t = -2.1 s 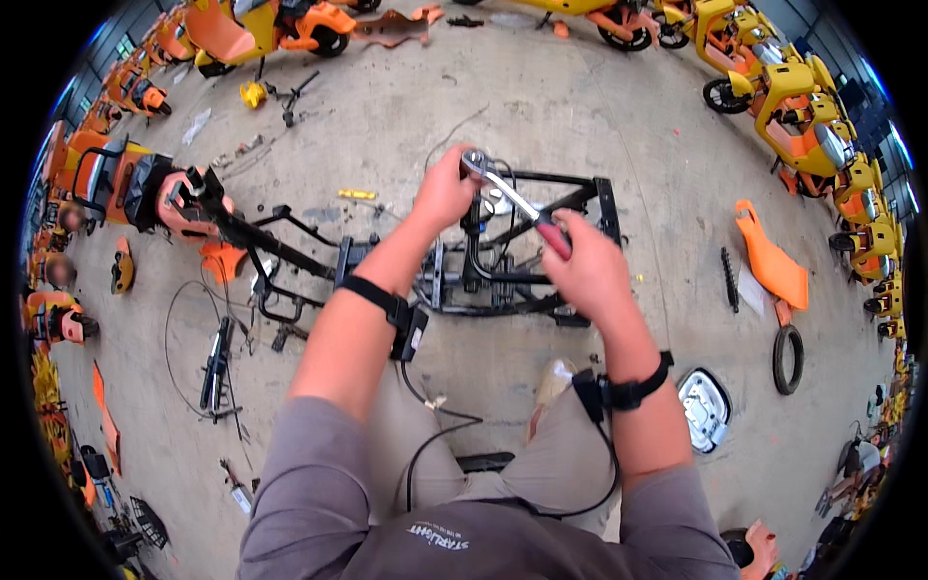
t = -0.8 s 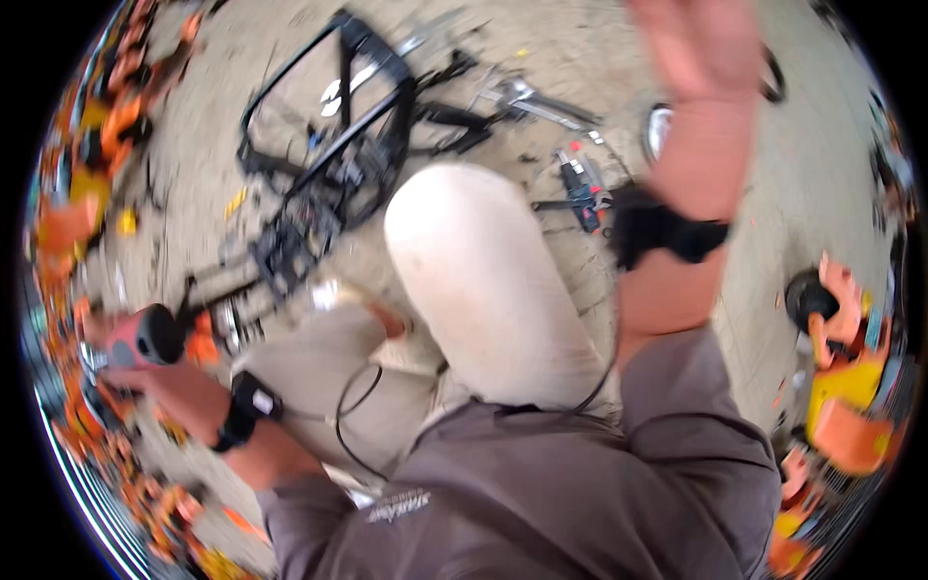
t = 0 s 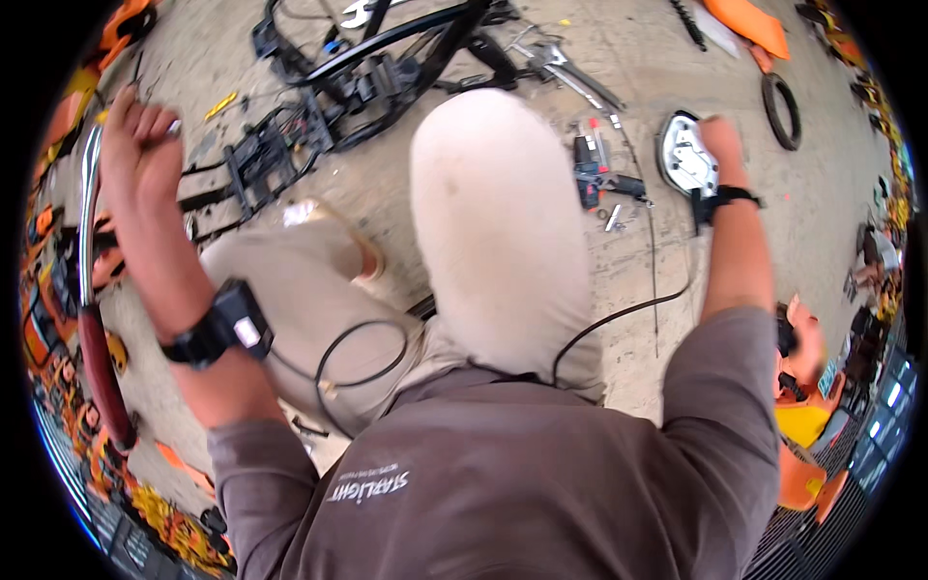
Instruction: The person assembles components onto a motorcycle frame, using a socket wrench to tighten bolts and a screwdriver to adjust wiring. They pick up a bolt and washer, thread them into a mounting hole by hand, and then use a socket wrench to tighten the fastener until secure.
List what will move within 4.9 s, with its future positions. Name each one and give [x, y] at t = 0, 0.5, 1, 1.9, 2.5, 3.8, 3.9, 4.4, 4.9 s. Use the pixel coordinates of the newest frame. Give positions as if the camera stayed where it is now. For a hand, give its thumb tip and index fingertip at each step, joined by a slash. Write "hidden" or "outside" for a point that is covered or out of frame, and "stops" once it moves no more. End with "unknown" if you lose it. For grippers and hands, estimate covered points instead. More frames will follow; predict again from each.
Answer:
ratchet socket wrench with red and black handle: [90, 283] [81, 198] [97, 126] [138, 105] [125, 141] [131, 134] [132, 135] [125, 125] [132, 105]
left hand: [144, 78]/[136, 108] [102, 109]/[107, 86] [123, 76]/[140, 47] [156, 48]/[166, 35] [128, 90]/[137, 73] [134, 83]/[145, 70] [135, 83]/[146, 70] [143, 86]/[159, 64] [158, 62]/[164, 55]
right hand: [710, 129]/[715, 133] [617, 177]/[618, 180] [565, 154]/[570, 153] outside [295, 10]/[296, 3] [283, 41]/[285, 29] [283, 43]/[285, 29] outside unknown

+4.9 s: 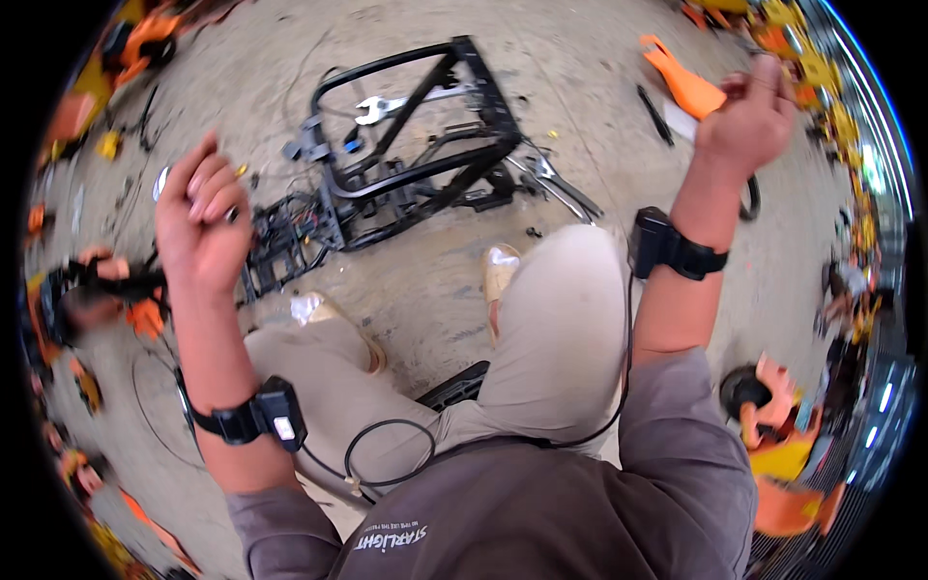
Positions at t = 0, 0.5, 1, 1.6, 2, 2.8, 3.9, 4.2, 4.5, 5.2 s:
ratchet socket wrench with red and black handle: [164, 188] [161, 251] [173, 241] [171, 264] [249, 220] [529, 145] [395, 194] [389, 232] [328, 286] [202, 488]
left hand: [194, 149]/[203, 143] [175, 221]/[191, 206] [195, 205]/[217, 194] [196, 223]/[215, 218] [281, 245]/[307, 247] [511, 202]/[502, 185] [332, 207]/[315, 188] [324, 288]/[320, 268] [229, 327]/[214, 319] [177, 484]/[184, 446]
right hand: [750, 58]/[743, 53] [594, 307]/[595, 308] [540, 263]/[540, 266] [541, 299]/[542, 298] [606, 205]/[605, 198] [484, 198]/[484, 182] [437, 243]/[455, 238] [445, 253]/[468, 246] [412, 297]/[427, 277] [281, 549]/[232, 513]

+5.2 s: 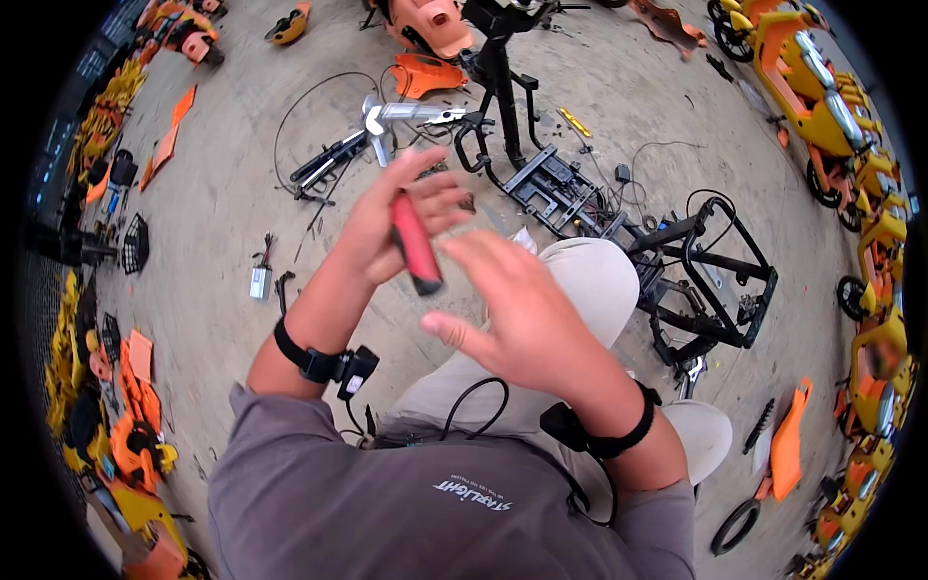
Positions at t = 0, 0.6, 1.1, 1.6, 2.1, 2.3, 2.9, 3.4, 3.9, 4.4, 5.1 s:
ratchet socket wrench with red and black handle: [394, 186] [326, 310] [213, 154] [394, 287] [394, 277] [403, 248] [447, 186] [416, 239] [383, 286] [426, 175] [429, 170]
dark L-shaped metal bracket: [445, 181] [445, 181] [445, 181] [445, 181] [445, 181] [445, 181] [444, 183] [413, 221] [381, 250] stops
left hand: [403, 152]/[438, 158] [328, 303]/[325, 304] [221, 180]/[215, 180] [386, 305]/[382, 301] [388, 291]/[376, 293] [400, 259]/[387, 261] [443, 198]/[432, 198] [412, 253]/[400, 257] [378, 300]/[368, 300] [425, 186]/[412, 194] [430, 179]/[425, 194]
right hand: [443, 318]/[462, 243] [563, 311]/[562, 289] [559, 305]/[552, 288] [568, 313]/[560, 297] [566, 311]/[556, 294] [562, 309]/[552, 292] [559, 313]/[551, 299] [562, 310]/[552, 296] [561, 316]/[551, 299] [563, 322]/[551, 307] [554, 320]/[545, 310]

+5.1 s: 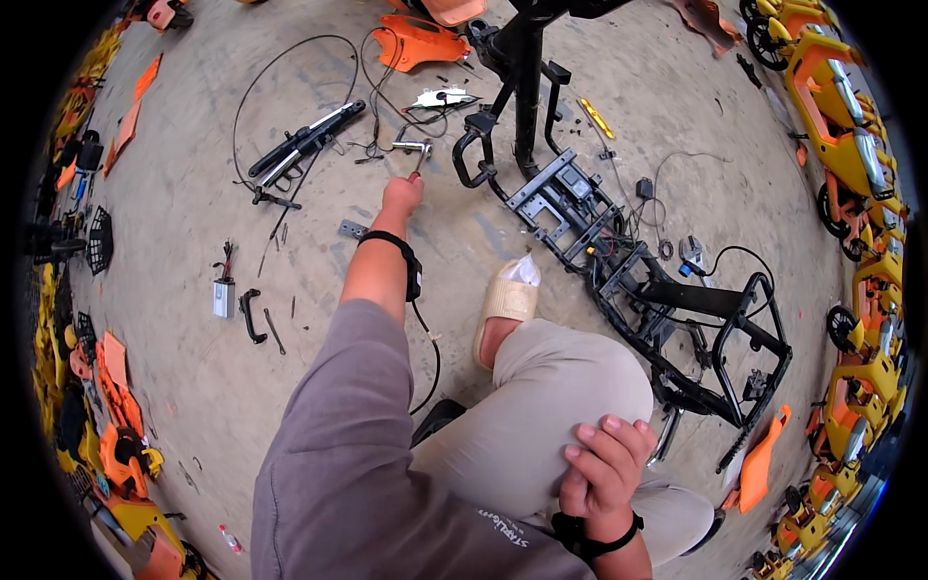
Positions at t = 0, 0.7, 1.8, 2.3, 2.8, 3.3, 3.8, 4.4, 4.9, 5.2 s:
ratchet socket wrench with red and black handle: [418, 167] [419, 251] [421, 332] [427, 300] [448, 280] [442, 282] [461, 234] [796, 457] [763, 453] [760, 457]
left hand: [419, 180]/[411, 195] [414, 267]/[409, 283] [412, 360]/[401, 365] [414, 314]/[405, 307] [429, 292]/[426, 291] [425, 293]/[417, 293] [436, 286]/[434, 277] [745, 455]/[776, 431] [753, 291]/[743, 277] [726, 290]/[727, 278]
right hand: [574, 464]/[566, 454] [585, 462]/[573, 452] [590, 465]/[581, 454] [585, 468]/[574, 455] [576, 468]/[566, 451] [585, 463]/[581, 449] [612, 449]/[612, 445] [821, 456]/[822, 441] [789, 450]/[788, 446] [787, 448]/[786, 439]

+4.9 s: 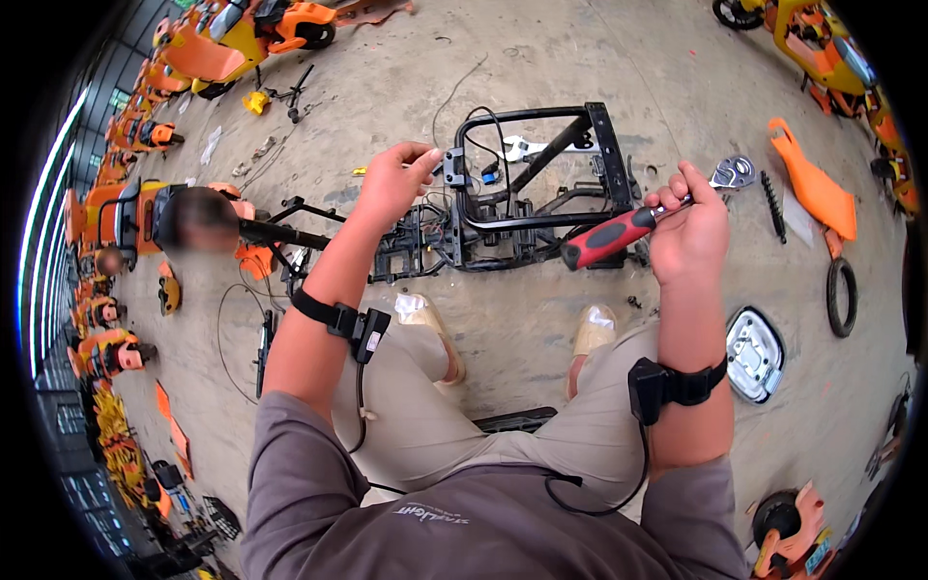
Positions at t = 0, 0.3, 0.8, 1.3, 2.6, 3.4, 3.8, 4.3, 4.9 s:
ratchet socket wrench with red and black handle: [660, 212] [630, 228] [622, 232] [623, 236] [609, 240] [607, 242] [600, 247] stops
left hand: [437, 157]/[434, 159] [446, 177]/[444, 168] [454, 184]/[454, 167] [440, 181]/[444, 167] stops
right hand: [688, 165]/[683, 164] [654, 174]/[645, 169] [620, 179]/[611, 173] [620, 183]/[613, 177] [602, 193]/[596, 189] [600, 195]/[593, 190] [586, 200]/[582, 200] [579, 203]/[573, 198] [579, 205]/[573, 200]

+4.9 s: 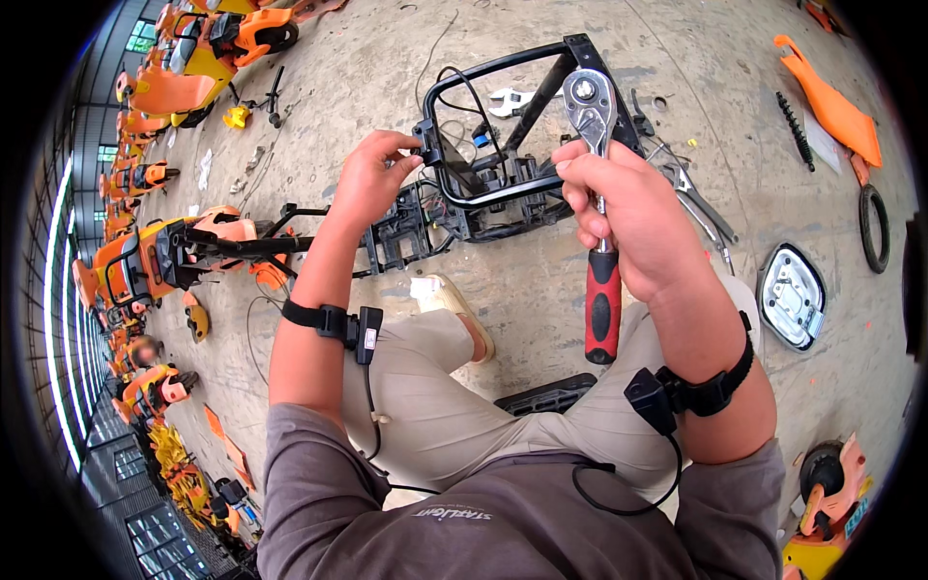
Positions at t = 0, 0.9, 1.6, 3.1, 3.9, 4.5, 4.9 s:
ratchet socket wrench with red and black handle: [600, 220] [594, 224] [580, 239] [481, 79] [454, 173] [480, 108] [457, 139]
left hand: [424, 162]/[416, 145] [420, 161]/[411, 141] [425, 154]/[406, 150] [432, 137]/[428, 125] [426, 140]/[423, 130] [430, 138]/[428, 127] [419, 145]/[413, 116]
right hand: [568, 167]/[561, 160] [558, 173]/[552, 167] [525, 193]/[536, 205] [438, 108]/[423, 89] [483, 217]/[443, 170] [536, 127]/[531, 106] [494, 185]/[506, 172]

